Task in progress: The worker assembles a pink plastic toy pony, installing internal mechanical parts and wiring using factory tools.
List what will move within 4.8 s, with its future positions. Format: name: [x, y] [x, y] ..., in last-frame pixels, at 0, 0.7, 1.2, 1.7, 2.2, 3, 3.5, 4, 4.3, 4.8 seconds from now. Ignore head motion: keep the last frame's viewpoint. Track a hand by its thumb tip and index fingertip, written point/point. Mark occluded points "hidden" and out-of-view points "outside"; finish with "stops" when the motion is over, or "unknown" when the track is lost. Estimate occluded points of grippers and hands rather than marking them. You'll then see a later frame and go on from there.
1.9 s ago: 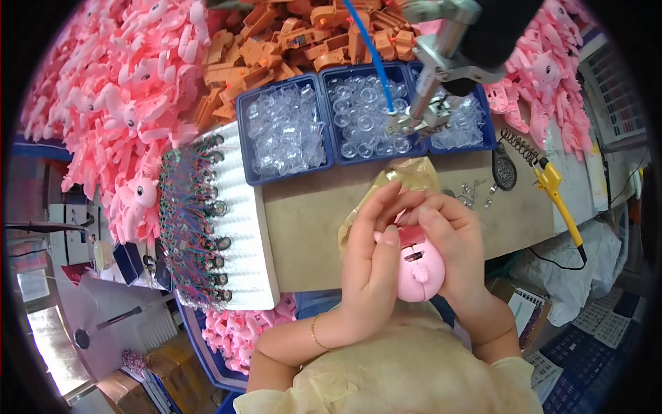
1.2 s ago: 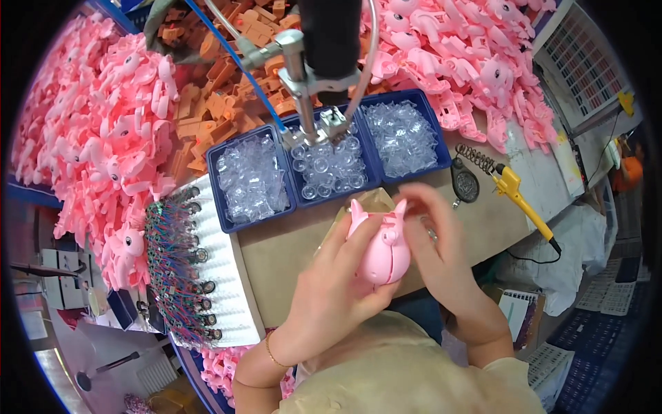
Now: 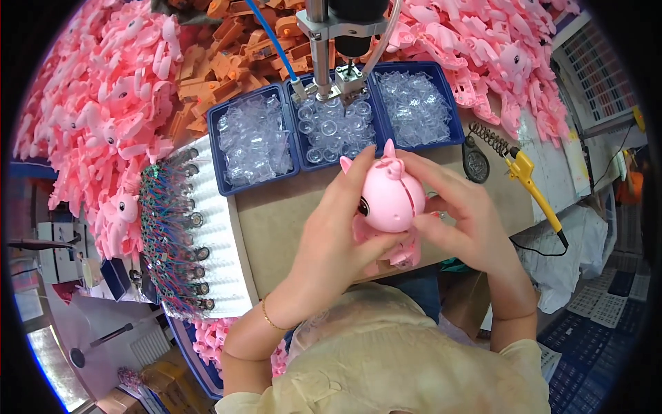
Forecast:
pink toy pony: [391, 212] [400, 235] [392, 245] [410, 267] [407, 278] [381, 303] [389, 316] [397, 314] [396, 311] [397, 280]
left hand: [395, 234]/[369, 147] [395, 220]/[374, 155] [400, 219]/[371, 161] [417, 251]/[408, 189] [417, 268]/[405, 212] [392, 283]/[388, 244] [398, 305]/[403, 251] [402, 293]/[412, 264] [402, 291]/[397, 244] [390, 247]/[399, 225]
right hand: [419, 221]/[407, 154] [445, 206]/[405, 149] [401, 238]/[395, 158] [457, 168]/[409, 174] [445, 204]/[391, 216] [402, 276]/[376, 242] [433, 312]/[386, 265] [432, 315]/[396, 283] [433, 315]/[395, 274] [415, 286]/[405, 218]

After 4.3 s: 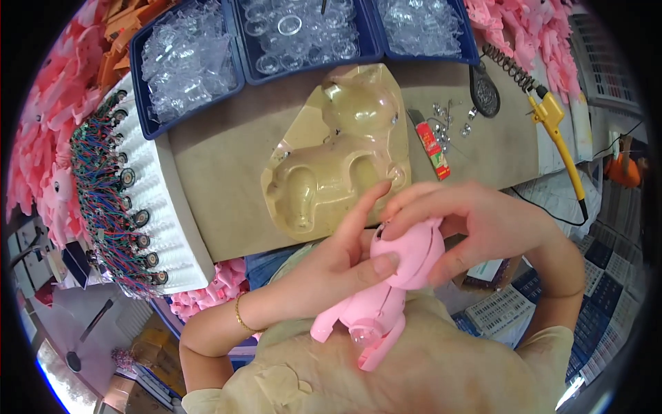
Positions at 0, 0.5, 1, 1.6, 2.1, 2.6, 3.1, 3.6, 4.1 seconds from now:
pink toy pony: [389, 286] [390, 244] [361, 283] [362, 319] [363, 298] [364, 297] [366, 285] [382, 294] [403, 282]
left hand: [398, 260]/[386, 187] [383, 197]/[390, 161] [359, 305]/[340, 199] [360, 230]/[360, 202] [334, 179]/[347, 170] [330, 172]/[347, 165] [365, 298]/[351, 193] [389, 331]/[376, 224] [420, 308]/[393, 207]
right hand: [437, 291]/[387, 234] [416, 253]/[403, 152] [402, 246]/[366, 194] [365, 211]/[361, 251] [369, 196]/[371, 234] [371, 191]/[366, 231] [367, 179]/[357, 214] [384, 183]/[370, 233] [420, 177]/[392, 222]

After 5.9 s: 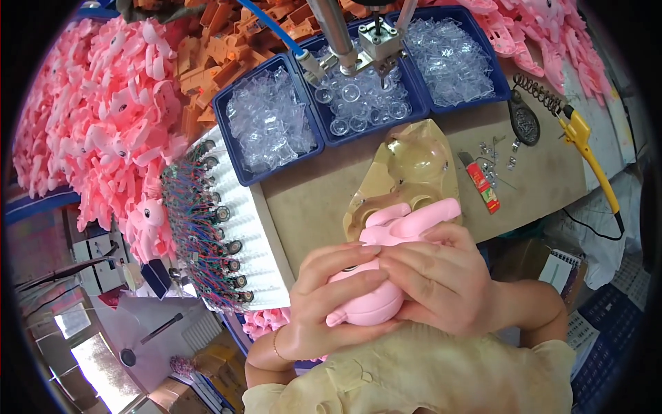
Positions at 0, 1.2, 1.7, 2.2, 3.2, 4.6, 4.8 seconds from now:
pink toy pony: [388, 259] [351, 297] [403, 252] [410, 213] [418, 206] stops
left hand: [393, 325]/[381, 273] [256, 311]/[274, 315] [352, 237]/[368, 221] [430, 132]/[424, 118] unknown
right hand: [395, 312]/[389, 267] [406, 330]/[394, 260] [413, 280]/[411, 215] [446, 203]/[461, 150] unknown

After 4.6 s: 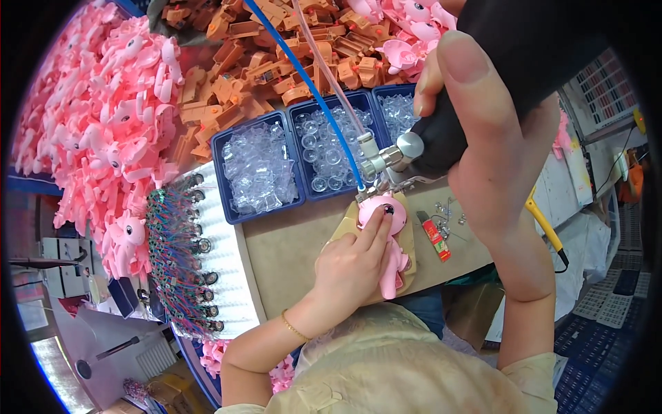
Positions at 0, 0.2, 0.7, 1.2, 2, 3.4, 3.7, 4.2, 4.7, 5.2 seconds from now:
pink toy pony: [387, 246] [387, 246] [387, 246] [387, 246] [387, 246] [377, 244] [381, 257] [373, 321] [363, 326] [346, 329]
black hanging electric screwdriver: [512, 57] [514, 57] [494, 43] [574, 140] [537, 132] [474, 28] stops
left hand: [381, 251]/[387, 219] [378, 254]/[386, 220] [376, 254]/[386, 217] [366, 251]/[378, 217] [366, 214]/[376, 205] [365, 277]/[361, 249] [366, 301]/[366, 275] [388, 327]/[387, 278] [367, 292]/[363, 265] [339, 361]/[379, 295]
right hand: [438, 25]/[418, 11] [451, 41]/[431, 17] [453, 44]/[435, 33] [601, 177]/[534, 167] [560, 138]/[529, 120] [457, 189]/[451, 178] [406, 233]/[400, 205] [379, 370]/[385, 287] [421, 329]/[373, 318] [363, 331]/[338, 238]

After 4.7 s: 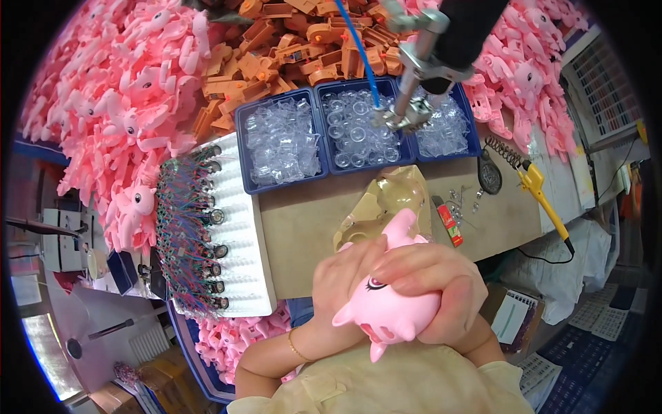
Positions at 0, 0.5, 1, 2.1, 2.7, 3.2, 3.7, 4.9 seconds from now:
pink toy pony: [391, 290] [369, 299] [339, 293] [359, 274] [362, 263] [398, 271] [406, 292] hidden
left hand: [385, 268]/[381, 241] [357, 336]/[398, 270] [320, 351]/[383, 277] [374, 289]/[389, 271] [378, 328]/[379, 259] [377, 335]/[353, 275] [372, 304]/[361, 255] [243, 333]/[230, 334]
right hand: [454, 284]/[402, 279] [393, 293]/[365, 204] [397, 324]/[389, 259] [415, 315]/[412, 266] [421, 276]/[412, 241] [486, 214]/[436, 196] [470, 338]/[466, 281] [393, 258]/[393, 252]

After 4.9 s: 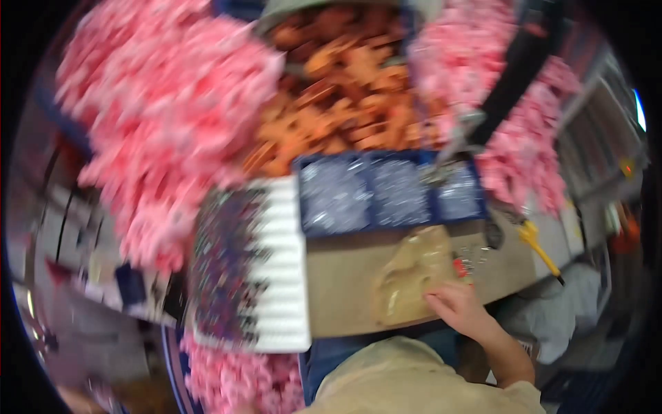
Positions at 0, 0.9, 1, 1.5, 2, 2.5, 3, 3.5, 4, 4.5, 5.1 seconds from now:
pink pony half shell: hidden hidden hidden [520, 121] [453, 265] stops
orange plastic gearbox: hidden hidden hidden [376, 101] [348, 89] [379, 294] [419, 297] [422, 287] [429, 308] [451, 335] [457, 359]
left hand: [243, 367]/[230, 367] [334, 143]/[338, 132] [382, 117]/[394, 100] [374, 114]/[377, 105] [347, 106]/[334, 86] [387, 309]/[369, 283] [417, 315]/[408, 289] [424, 307]/[412, 279] [411, 327]/[419, 298] [431, 355]/[442, 327] [433, 358]/[448, 352]
right hand: [430, 302]/[429, 297] [506, 131]/[506, 123] [501, 129]/[499, 122] [536, 145]/[535, 142] [472, 301]/[468, 290] [418, 318]/[420, 276] [444, 307]/[449, 289] [439, 281]/[445, 273] [458, 299]/[464, 268] [462, 331]/[467, 298] [462, 351]/[464, 335]

